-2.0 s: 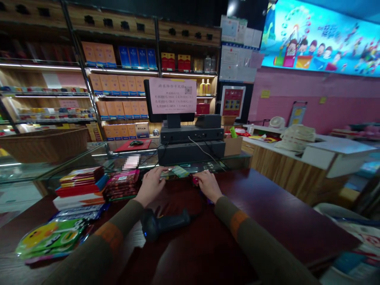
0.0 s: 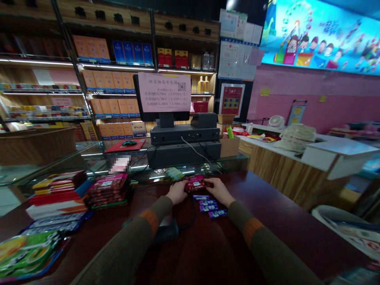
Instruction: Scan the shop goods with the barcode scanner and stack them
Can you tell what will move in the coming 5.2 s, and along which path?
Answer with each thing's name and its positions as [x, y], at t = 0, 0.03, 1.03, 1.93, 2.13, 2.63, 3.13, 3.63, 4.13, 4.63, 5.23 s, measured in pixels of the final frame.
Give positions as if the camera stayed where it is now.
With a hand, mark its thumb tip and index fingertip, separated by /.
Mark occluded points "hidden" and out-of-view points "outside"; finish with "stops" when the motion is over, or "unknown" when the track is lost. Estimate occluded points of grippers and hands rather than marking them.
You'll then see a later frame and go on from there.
pink and dark red snack packet: [195, 184] [195, 185] [150, 182] [114, 197] [113, 197] [108, 203] [98, 210] [94, 213] [86, 215] [81, 219] [76, 219]
black handheld barcode scanner: [166, 232] [166, 232] [166, 232] [166, 232] [166, 232] [166, 232] [166, 232] [166, 232] [166, 232] [154, 230] [150, 224]
left hand: [186, 196]/[189, 181] [185, 196]/[188, 181] [142, 187]/[144, 186] [110, 195]/[108, 177] [113, 199]/[111, 178] [115, 216]/[107, 184] [104, 220]/[100, 190] [98, 226]/[99, 194] [85, 229]/[84, 199] [78, 234]/[78, 204] [75, 234]/[71, 205]
right hand: [206, 187]/[202, 181] [206, 187]/[202, 181] [168, 183]/[168, 182] [132, 185]/[141, 184] [130, 183]/[141, 183] [124, 187]/[135, 185] [116, 190]/[126, 188] [113, 192]/[123, 190] [133, 193]/[138, 189] [148, 255]/[142, 224] [147, 242]/[137, 226]

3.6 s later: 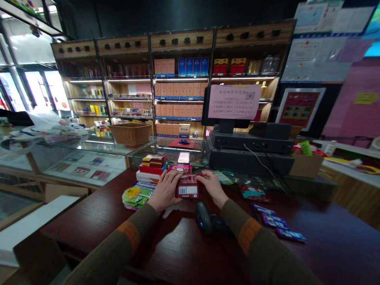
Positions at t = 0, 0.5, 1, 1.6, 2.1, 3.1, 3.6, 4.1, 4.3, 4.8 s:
pink and dark red snack packet: [188, 186] [181, 186] [177, 187] [175, 187] [173, 183] [175, 182] [177, 183] [181, 186] [182, 185] [181, 176]
black handheld barcode scanner: [211, 222] [211, 222] [211, 221] [210, 213] [191, 209] [204, 217] [207, 217] stops
left hand: [181, 197]/[184, 175] [173, 196]/[176, 175] [169, 198]/[172, 177] [167, 197]/[169, 176] [168, 193]/[168, 173] [169, 193]/[169, 172] [170, 193]/[171, 173] [175, 195]/[176, 174] [177, 194]/[177, 173] [175, 185]/[174, 163]
right hand: [196, 176]/[199, 177] [208, 181]/[208, 180] [222, 234]/[213, 209] [219, 224]/[209, 209] [201, 220]/[191, 204] [214, 229]/[204, 211] [213, 220]/[208, 205] [195, 185]/[194, 175] [192, 184]/[191, 179] [190, 175]/[190, 174]

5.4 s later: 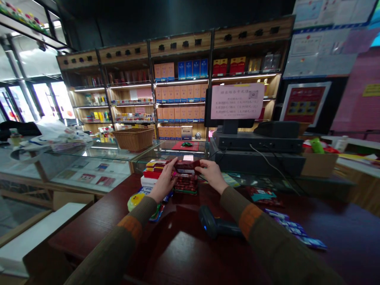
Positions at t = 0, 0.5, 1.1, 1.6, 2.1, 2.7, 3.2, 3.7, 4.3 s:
left hand: [176, 176]/[177, 158] [174, 178]/[178, 162] [176, 176]/[179, 166] [177, 175]/[180, 167] [175, 176]/[180, 166] [185, 178]/[190, 169] [217, 184]/[224, 178] [245, 193]/[250, 186] [254, 198]/[254, 190]
right hand: [196, 168]/[193, 167] [195, 171]/[190, 170] [196, 173]/[190, 171] [198, 173]/[191, 171] [203, 176]/[193, 171] [220, 184]/[209, 178] [253, 193]/[240, 185] [281, 198]/[268, 190] [282, 201]/[274, 193]

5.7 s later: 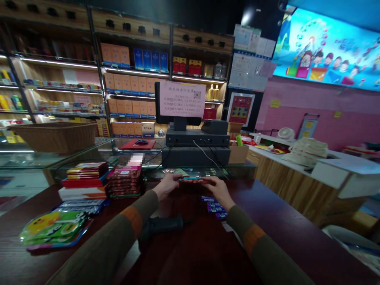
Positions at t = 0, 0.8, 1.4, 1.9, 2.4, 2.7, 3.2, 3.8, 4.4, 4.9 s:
teal and dark red snack packet: [194, 180] [161, 177] [144, 184] [131, 191] [123, 196] [119, 198] [114, 201] [109, 202] [103, 203] [104, 203]
black handheld barcode scanner: [160, 226] [160, 226] [160, 226] [160, 226] [160, 226] [160, 226] [158, 221] [152, 218] [140, 218] [143, 221]
left hand: [182, 187]/[185, 176] [151, 180]/[154, 173] [140, 194]/[137, 172] [129, 206]/[127, 174] [117, 207]/[121, 180] [112, 209]/[116, 183] [105, 212]/[110, 186] [98, 214]/[104, 187] [93, 214]/[100, 187] [95, 214]/[100, 187]
right hand: [203, 184]/[202, 179] [170, 177]/[172, 178] [152, 175]/[156, 177] [141, 180]/[145, 181] [138, 185]/[142, 183] [151, 187]/[154, 183] [155, 240]/[155, 210] [153, 234]/[146, 217] [141, 233]/[135, 219] [144, 238]/[137, 218]

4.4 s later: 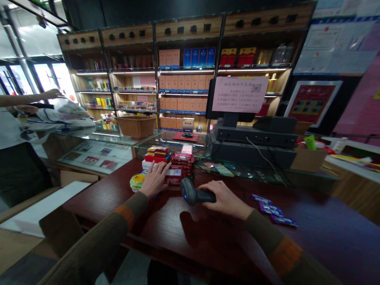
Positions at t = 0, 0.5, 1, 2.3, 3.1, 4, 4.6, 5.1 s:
teal and dark red snack packet: [173, 175] [173, 175] [175, 174] [186, 173] [186, 157] [182, 152] stops
black handheld barcode scanner: [197, 194] [199, 197] [205, 206] stops
left hand: [166, 181]/[171, 163] [167, 181]/[171, 163] [169, 181]/[173, 163] [178, 180]/[183, 161] [178, 164]/[176, 141] [174, 161]/[175, 148] stops
right hand: [205, 203]/[199, 192] [206, 208]/[200, 192] [211, 218]/[206, 202] [192, 174]/[192, 170] [193, 158]/[194, 154] [192, 156]/[187, 153] [194, 157]/[187, 154] [195, 158]/[188, 154]

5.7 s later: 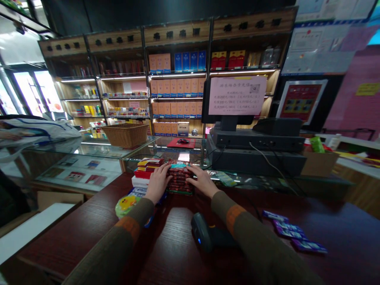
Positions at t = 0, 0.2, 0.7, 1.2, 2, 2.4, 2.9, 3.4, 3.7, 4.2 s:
purple candy stick pack: [275, 216] [275, 216] [275, 216] [275, 216] [275, 216] [275, 216] [277, 215] [270, 208] [251, 198] [220, 192]
left hand: [170, 176]/[172, 165] [170, 175]/[171, 165] [169, 176]/[170, 164] [179, 178]/[181, 168] [228, 195]/[232, 187] [254, 209]/[256, 199] [268, 218]/[269, 211] [258, 208]/[262, 199] [241, 199]/[245, 189] [212, 193]/[216, 185]
right hand: [187, 179]/[185, 166] [187, 178]/[185, 166] [190, 176]/[188, 165] [207, 182]/[203, 173] [264, 202]/[256, 193] [284, 213]/[274, 203] [290, 220]/[284, 218] [283, 211]/[278, 210] [264, 201]/[259, 201] [229, 193]/[227, 195]

